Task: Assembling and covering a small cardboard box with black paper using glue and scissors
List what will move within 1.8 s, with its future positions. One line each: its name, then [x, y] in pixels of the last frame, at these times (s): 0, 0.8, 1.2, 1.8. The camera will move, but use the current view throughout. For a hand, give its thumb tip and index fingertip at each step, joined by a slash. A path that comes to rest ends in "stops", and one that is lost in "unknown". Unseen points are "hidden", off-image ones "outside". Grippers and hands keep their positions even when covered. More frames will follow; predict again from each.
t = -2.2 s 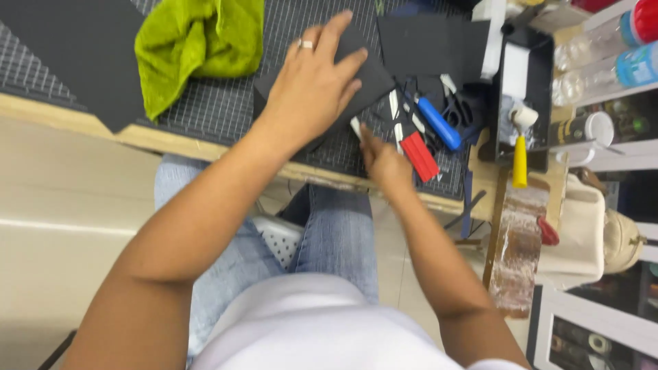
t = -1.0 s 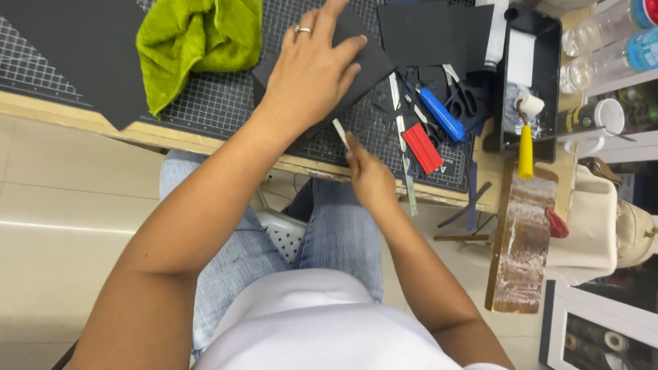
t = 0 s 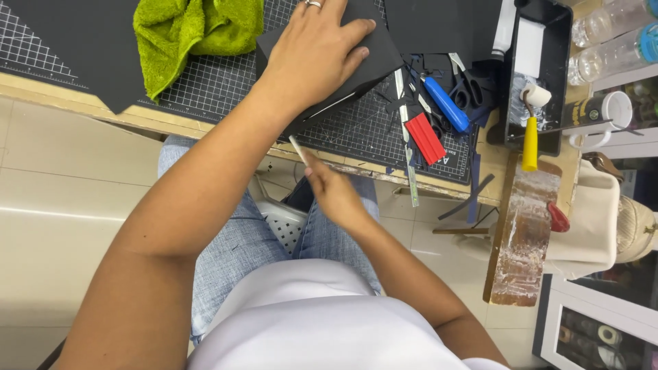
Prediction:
white bone folder: [300, 152] [305, 148] [300, 141] [305, 139]

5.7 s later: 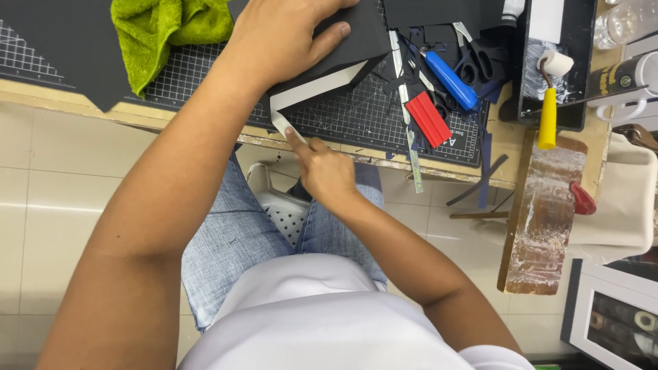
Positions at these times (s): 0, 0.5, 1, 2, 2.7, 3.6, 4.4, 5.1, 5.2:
white bone folder: [285, 126] [301, 123] [317, 120] [310, 115] [319, 116] [326, 111] [337, 106] [335, 103] [332, 103]
right hand: [304, 152]/[291, 129] [321, 147]/[312, 125] [324, 153]/[317, 140] [324, 133]/[323, 125] [327, 144]/[326, 110] [332, 134]/[333, 113] [340, 126]/[344, 102] [335, 126]/[339, 98] [331, 133]/[334, 104]

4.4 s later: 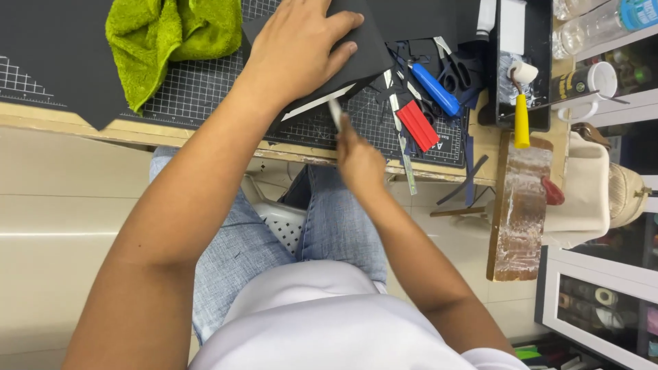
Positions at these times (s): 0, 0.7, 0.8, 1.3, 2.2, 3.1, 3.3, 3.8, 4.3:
white bone folder: [336, 115] [335, 113] [331, 112] [288, 141] [345, 109] [346, 109] [311, 130] [305, 130] [289, 145]
right hand: [340, 134]/[343, 111] [335, 134]/[338, 108] [332, 141]/[333, 114] [308, 156]/[304, 138] [339, 135]/[343, 111] [343, 138]/[350, 112] [330, 149]/[325, 131] [311, 163]/[308, 140] [300, 166]/[294, 140]

